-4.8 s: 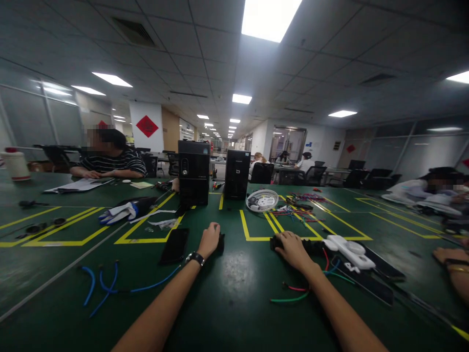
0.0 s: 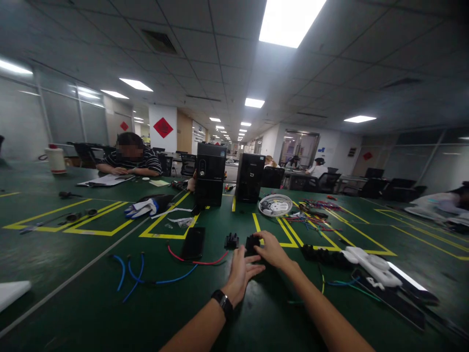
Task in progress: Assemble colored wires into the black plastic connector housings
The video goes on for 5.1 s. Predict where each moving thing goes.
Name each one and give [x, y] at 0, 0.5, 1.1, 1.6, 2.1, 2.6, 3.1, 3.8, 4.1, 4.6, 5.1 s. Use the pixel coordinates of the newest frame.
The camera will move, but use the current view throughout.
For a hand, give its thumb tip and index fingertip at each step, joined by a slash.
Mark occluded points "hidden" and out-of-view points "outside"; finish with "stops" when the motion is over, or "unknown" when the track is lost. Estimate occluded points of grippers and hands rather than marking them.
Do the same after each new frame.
black connector housing: [309, 252] [284, 258] [256, 265] [256, 263] [249, 253] [248, 254] [249, 252] [253, 256] [255, 256] stops
green and yellow wire: [322, 288] [322, 288] [322, 288] [318, 318] [292, 331] [286, 337] [291, 306] [296, 287] [305, 283] [320, 285] [331, 287]
left hand: [245, 244]/[250, 249] [265, 255]/[266, 266] [256, 248]/[260, 251] [255, 249]/[259, 250] [245, 243]/[250, 241] [247, 244]/[251, 242] [245, 241]/[250, 240] [248, 244]/[253, 241] [251, 245]/[255, 242] [256, 249]/[255, 244] [257, 248]/[254, 241]
right hand: [257, 247]/[252, 236] [304, 253]/[296, 237] [276, 260]/[273, 238] [308, 270]/[305, 268] [264, 254]/[260, 251] [260, 257]/[256, 251] [288, 242]/[288, 237] [265, 257]/[260, 249] [266, 259]/[259, 253] [270, 259]/[261, 248] [269, 258]/[260, 248]

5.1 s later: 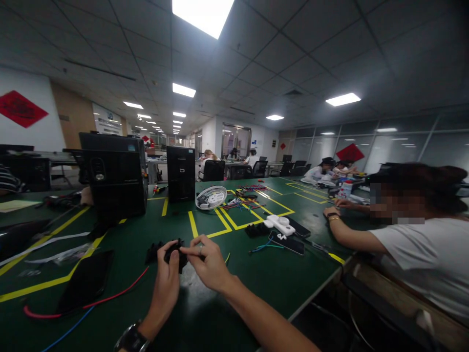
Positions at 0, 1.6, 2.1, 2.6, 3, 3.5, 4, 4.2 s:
black connector housing: [176, 257] hidden [185, 264] [193, 241] stops
black connector housing: [251, 230] [251, 230] [251, 230] [251, 230] [251, 227] [190, 271] stops
left hand: [174, 250]/[175, 243] [203, 260]/[208, 264] [174, 251]/[186, 248] [169, 250]/[174, 253] [186, 251]/[190, 250] stops
right hand: [187, 255]/[176, 249] [112, 241]/[118, 242] [182, 274]/[177, 249] [192, 249]/[188, 235] [234, 230]/[235, 224] [192, 258]/[189, 239] [266, 248]/[262, 243] [264, 247]/[262, 247]

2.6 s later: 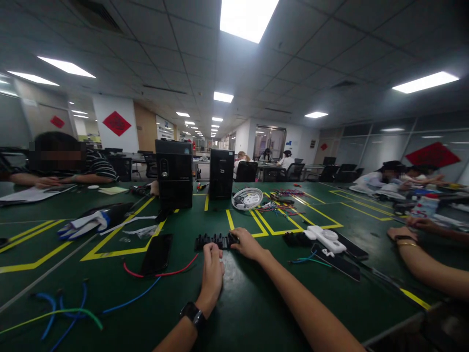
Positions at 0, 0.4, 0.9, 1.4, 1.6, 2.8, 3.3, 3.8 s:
black connector housing: [289, 239] [290, 236] [233, 268] [233, 268] [232, 267] [228, 262] [227, 256] [227, 255]
blue wire: [306, 259] [306, 259] [306, 259] [298, 262] [297, 261] [245, 263] [241, 267] [245, 271]
left hand: [216, 245]/[219, 248] [230, 249]/[232, 248] [230, 250]/[233, 249] [231, 250]/[236, 250] [230, 250]/[235, 249] [223, 247]/[228, 247] [234, 251]/[230, 246] [234, 253]/[227, 242]
right hand: [232, 247]/[228, 233] [272, 236]/[273, 230] [236, 256]/[233, 238] [308, 262]/[303, 256] [306, 261]/[304, 260] [247, 269]/[237, 258] [248, 275]/[237, 264] [247, 279]/[236, 266]

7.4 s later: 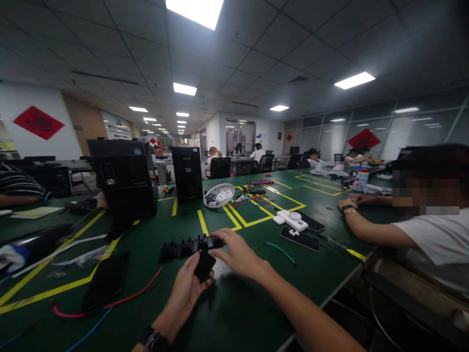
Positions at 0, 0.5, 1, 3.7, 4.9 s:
black connector housing: [204, 265] [200, 265] [194, 262] [191, 267] [257, 220]
green wire: [281, 250] [252, 243] [211, 246] [27, 347] [27, 347]
left hand: [202, 253]/[205, 251] [201, 252]/[203, 251] [193, 250]/[193, 247] [188, 252]/[196, 255] [208, 234]/[204, 227]
right hand: [216, 251]/[213, 234] [254, 244]/[252, 244] [211, 246]/[205, 246] [173, 272]/[171, 253] [251, 213]/[253, 207]

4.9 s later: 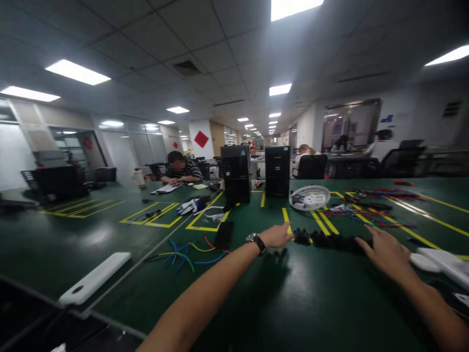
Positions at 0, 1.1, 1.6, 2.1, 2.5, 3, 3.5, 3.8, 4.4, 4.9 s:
black connector housing: [301, 237] [301, 237] [301, 237] [301, 237] [301, 237] [287, 235] [273, 250] [263, 239] stops
black connector housing: [366, 245] [379, 249] stops
blue wire: [209, 262] [217, 270] hidden hidden hidden hidden hidden hidden hidden hidden
red wire: [217, 248] [220, 251] [222, 255] [359, 291] outside outside [379, 289] stops
green and yellow wire: [178, 254] [179, 305] [250, 324] outside outside outside [463, 344] stops
bunch of colored wires: [182, 255] [177, 263] [193, 260] [305, 302] [404, 309] [402, 309] [377, 301] stops
blue wire: hidden hidden hidden hidden hidden hidden [358, 282] [299, 231] [275, 252] [274, 254]
left hand: [293, 235]/[289, 228] [167, 266]/[179, 244] [164, 264]/[172, 255] unknown
right hand: [355, 232]/[360, 225] [163, 263]/[180, 247] [175, 268]/[177, 265] [291, 308]/[289, 308] [378, 310]/[363, 301] [377, 308]/[373, 300] [371, 283]/[362, 276] [300, 235]/[294, 230] [277, 254]/[268, 246] [279, 259]/[269, 253]

